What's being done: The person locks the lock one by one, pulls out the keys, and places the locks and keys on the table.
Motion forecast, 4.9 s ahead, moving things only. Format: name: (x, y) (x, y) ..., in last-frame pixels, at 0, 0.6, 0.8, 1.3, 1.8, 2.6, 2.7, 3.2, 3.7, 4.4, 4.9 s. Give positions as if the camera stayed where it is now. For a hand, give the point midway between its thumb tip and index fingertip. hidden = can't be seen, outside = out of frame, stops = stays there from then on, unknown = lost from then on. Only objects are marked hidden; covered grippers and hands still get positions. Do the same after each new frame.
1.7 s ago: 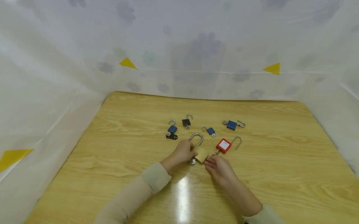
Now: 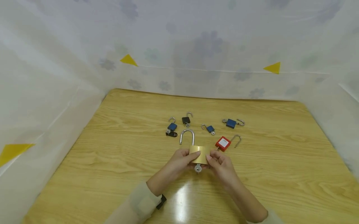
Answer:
large brass padlock: (199, 154) (197, 157) (199, 159) (203, 165) (202, 167) (199, 167) (199, 167) (199, 167) (198, 170) (198, 173) (199, 174)
small silver key: (198, 168) (195, 172) (197, 175) (200, 181) (199, 182) (196, 181) (196, 182) (197, 183) (196, 185) (196, 189) (195, 189)
left hand: (203, 153) (201, 155) (203, 157) (207, 163) (206, 165) (203, 164) (203, 164) (203, 162) (204, 164) (204, 168) (204, 169)
right hand: (207, 155) (210, 152) (206, 138) (193, 134) (196, 138) (198, 141) (198, 140) (199, 139) (204, 143) (205, 148) (205, 151)

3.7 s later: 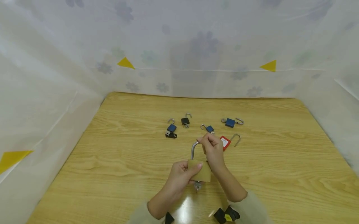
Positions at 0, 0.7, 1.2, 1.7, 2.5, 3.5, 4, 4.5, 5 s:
large brass padlock: (199, 170) (199, 174) (199, 174) (197, 173) (200, 167) (196, 156) (199, 155) stops
small silver key: (197, 185) (197, 189) (196, 190) (194, 189) (199, 183) (196, 172) stops
left hand: (204, 164) (204, 168) (205, 169) (203, 169) (204, 166) (201, 153) stops
right hand: (204, 143) (205, 148) (205, 151) (202, 149) (208, 135) (194, 173) (196, 170) (197, 171) (196, 174)

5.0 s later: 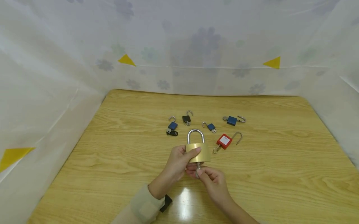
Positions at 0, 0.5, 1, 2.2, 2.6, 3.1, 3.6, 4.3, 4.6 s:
large brass padlock: (197, 152) (194, 150) (186, 146) (180, 145) (177, 145) (178, 148) (181, 148) (182, 151) (183, 152)
small silver key: (198, 171) (196, 170) (187, 173) (180, 174) stops
left hand: (203, 150) (199, 148) (191, 143) (183, 143) (181, 143) (183, 147) (183, 149) (181, 152) (181, 150)
right hand: (197, 173) (195, 172) (186, 175) (181, 174) (187, 163) (187, 147) (189, 147) (190, 150) (190, 151)

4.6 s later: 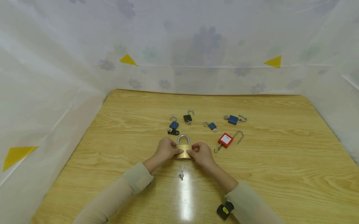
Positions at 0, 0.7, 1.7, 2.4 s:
left hand: (182, 150) (181, 152) (181, 151) (211, 131)
right hand: (191, 150) (189, 153) (193, 148) (232, 128)

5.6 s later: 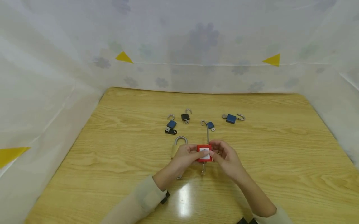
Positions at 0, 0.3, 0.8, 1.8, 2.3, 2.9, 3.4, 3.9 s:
red padlock with white label: (205, 153) (204, 154) (207, 157) (206, 156) (204, 154) (202, 149) (200, 146) (199, 145)
silver key on large ring: (204, 169) (203, 169) (204, 174) (204, 173) (202, 170) (202, 166) (202, 162) (201, 160)
left hand: (209, 150) (208, 152) (211, 156) (211, 154) (209, 151) (206, 146) (204, 144) (203, 142)
right hand: (211, 148) (214, 141) (210, 132) (210, 130) (208, 133) (208, 145) (204, 160) (203, 160)

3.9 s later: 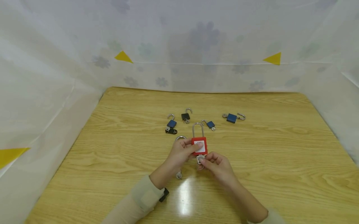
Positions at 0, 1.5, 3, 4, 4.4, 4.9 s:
red padlock with white label: (199, 146) (202, 147) (201, 145) (187, 139) stops
silver key on large ring: (201, 160) (202, 162) (202, 165) (210, 167) (209, 171) (207, 174)
left hand: (204, 143) (206, 144) (205, 141) (191, 135) stops
right hand: (203, 161) (204, 162) (204, 166) (213, 169) (212, 175) (213, 178)

